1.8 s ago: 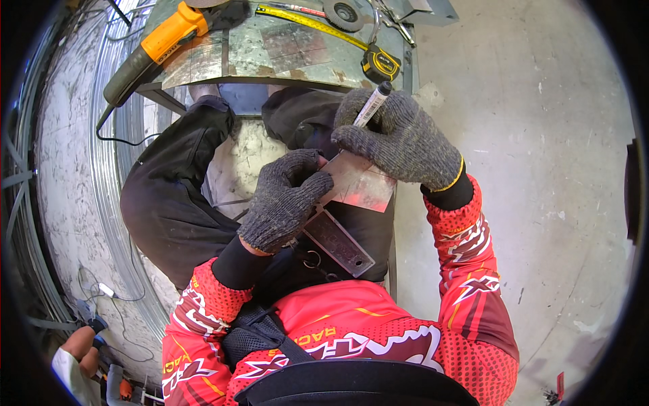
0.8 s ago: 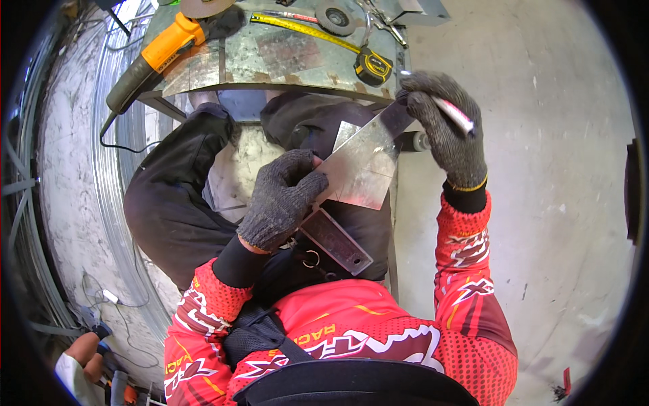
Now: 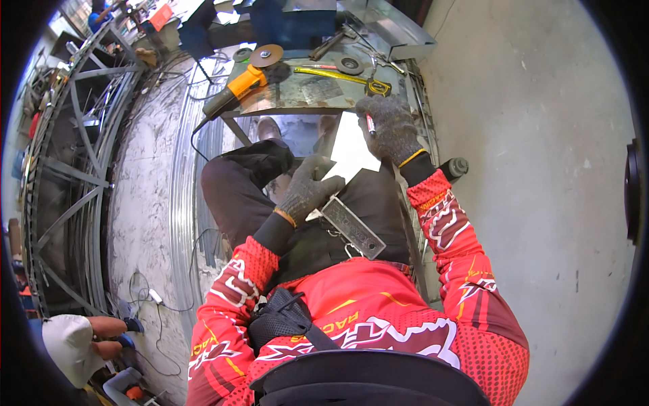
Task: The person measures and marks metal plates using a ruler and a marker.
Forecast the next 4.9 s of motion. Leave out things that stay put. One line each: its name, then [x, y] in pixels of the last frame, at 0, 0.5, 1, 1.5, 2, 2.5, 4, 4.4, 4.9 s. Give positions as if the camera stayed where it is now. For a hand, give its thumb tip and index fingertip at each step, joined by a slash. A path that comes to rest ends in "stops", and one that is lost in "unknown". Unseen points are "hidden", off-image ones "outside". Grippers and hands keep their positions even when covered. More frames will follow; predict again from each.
white marker pen: [370, 124] [383, 129] [403, 134] [418, 100] [431, 120] [424, 148] stops
steel try square ruler: [340, 175] [346, 182] [364, 173] [375, 134] [375, 132] [379, 145] stops
square metal plate: [353, 147] [354, 146] [361, 142] [360, 135] [358, 138] [363, 145] [368, 142] stops
left hand: [341, 180]/[331, 165] [342, 153]/[337, 158] [347, 144]/[338, 151] [341, 131]/[340, 126] [343, 116]/[343, 107] [356, 144]/[352, 109] [360, 143]/[357, 106] stops
right hand: [363, 120]/[362, 110] [375, 124]/[375, 109] [390, 126]/[391, 108] [393, 97]/[389, 86] [401, 117]/[401, 105] [396, 141]/[398, 128] [394, 135]/[398, 123] stops

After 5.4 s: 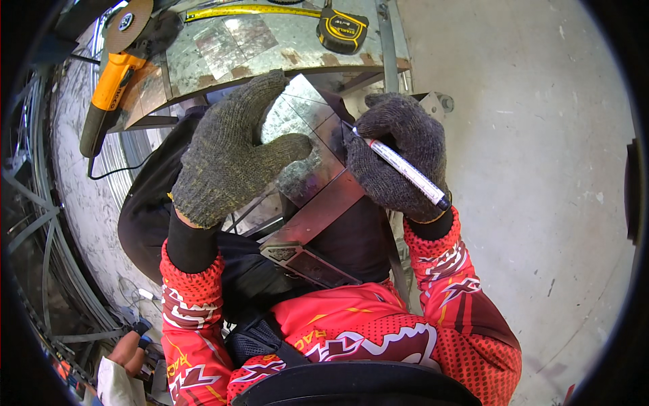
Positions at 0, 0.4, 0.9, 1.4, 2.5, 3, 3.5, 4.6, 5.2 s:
white marker pen: [403, 168] [417, 163] [368, 206] [355, 201] [346, 209] [348, 208] [404, 173] [367, 45] [372, 51]
steel try square ruler: [327, 209] [327, 209] [306, 230] [301, 233] [301, 237] [303, 230] [334, 198] stops
square metal plate: [304, 138] [303, 140] [183, 108] [164, 97] [147, 98] stops
square metal plate: [235, 45] [235, 45] [235, 45] [235, 45] [235, 45] [257, 55] [246, 47] [250, 33] [250, 33]
yellow and black tape measure: [342, 31] [342, 31] [342, 31] [342, 31] [342, 31] [342, 31] [342, 31] [344, 43] [352, 45]
left hand: [292, 149]/[278, 81] [279, 122]/[266, 70] [170, 122]/[137, 103] [153, 120]/[127, 117] [241, 78]/[215, 27] [255, 97]/[250, 42] [264, 79]/[247, 48] [218, 53]/[205, 26] [249, 54]/[244, 24]
right hand: [349, 147]/[358, 132] [368, 128]/[384, 113] [323, 181]/[326, 171] [318, 179]/[321, 169] [305, 185]/[307, 177] [306, 192]/[310, 178] [335, 144]/[331, 128] [355, 60]/[345, 22] [363, 60]/[350, 24]

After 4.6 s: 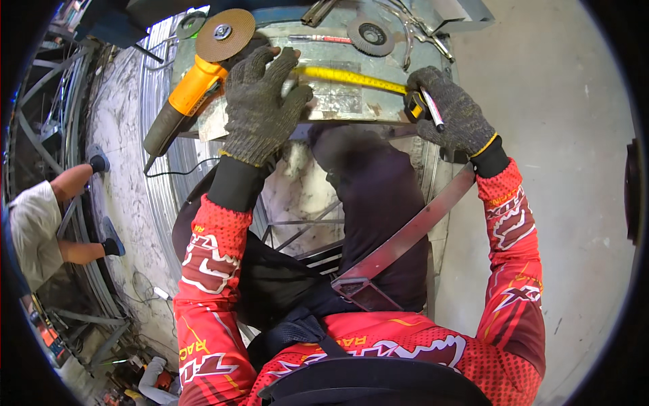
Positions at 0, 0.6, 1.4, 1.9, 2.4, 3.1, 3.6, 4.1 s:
white marker pen: [432, 108] [434, 112] [435, 118] [442, 120] [404, 98] [400, 120] stops
yellow and black tape measure: [416, 105] [419, 105] [420, 110] [428, 113] [432, 111] [438, 108] stops
left hand: [305, 91]/[296, 61] [327, 95]/[324, 65] [326, 101]/[321, 79] [319, 100]/[318, 88] stops
right hand: [420, 119]/[416, 84] [424, 118]/[418, 85] [426, 118]/[418, 88] [435, 119]/[427, 87] [387, 108]/[378, 72] [391, 104]/[387, 86] [391, 99]/[389, 87] [384, 92]/[382, 77]

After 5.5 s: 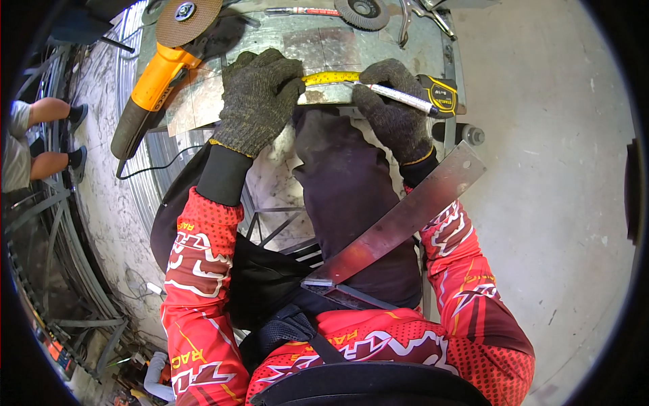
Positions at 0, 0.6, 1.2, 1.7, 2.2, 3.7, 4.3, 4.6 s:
white marker pen: [399, 97] [394, 99] [387, 101] [380, 106] [372, 105] [368, 104] [389, 104] [390, 102]
right hand: [355, 92]/[363, 83] [355, 91]/[361, 80] [346, 97]/[354, 87] [337, 103]/[345, 92] [332, 107]/[338, 94] [329, 107]/[335, 90] [347, 101]/[355, 91] [348, 101]/[354, 91]

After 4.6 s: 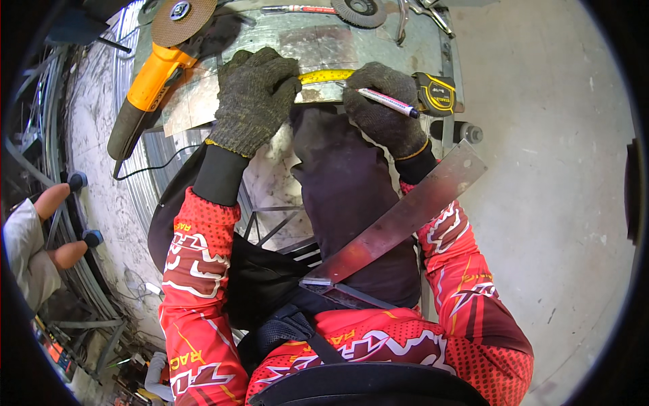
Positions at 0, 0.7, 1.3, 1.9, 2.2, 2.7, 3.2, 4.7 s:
white marker pen: [386, 101] [380, 102] [380, 102] [381, 101] [421, 108] [419, 73] [476, 161] [485, 159]
steel try square ruler: [385, 229] [385, 229] [385, 229] [385, 229] [385, 229] [385, 229] [385, 229] [373, 225]
square metal plate: [316, 57] [316, 57] [316, 57] [316, 57] [316, 57] [316, 57] [334, 82] [367, 192]
yellow and black tape measure: [435, 94] [435, 94] [435, 94] [435, 94] [425, 79] [412, 61] [435, 90] [435, 90]
left hand: [293, 84]/[292, 71] [293, 83]/[292, 70] [294, 83]/[291, 71] [294, 82]/[291, 70] [290, 86]/[289, 74] [282, 49]/[267, 16] [327, 98]/[313, 34] [323, 211]/[330, 193]
right hand: [344, 101]/[351, 91] [341, 104]/[347, 91] [341, 104]/[347, 93] [341, 101]/[348, 90] [389, 89]/[398, 66] [396, 74]/[415, 45] [461, 141]/[483, 123] [448, 144]/[465, 110]

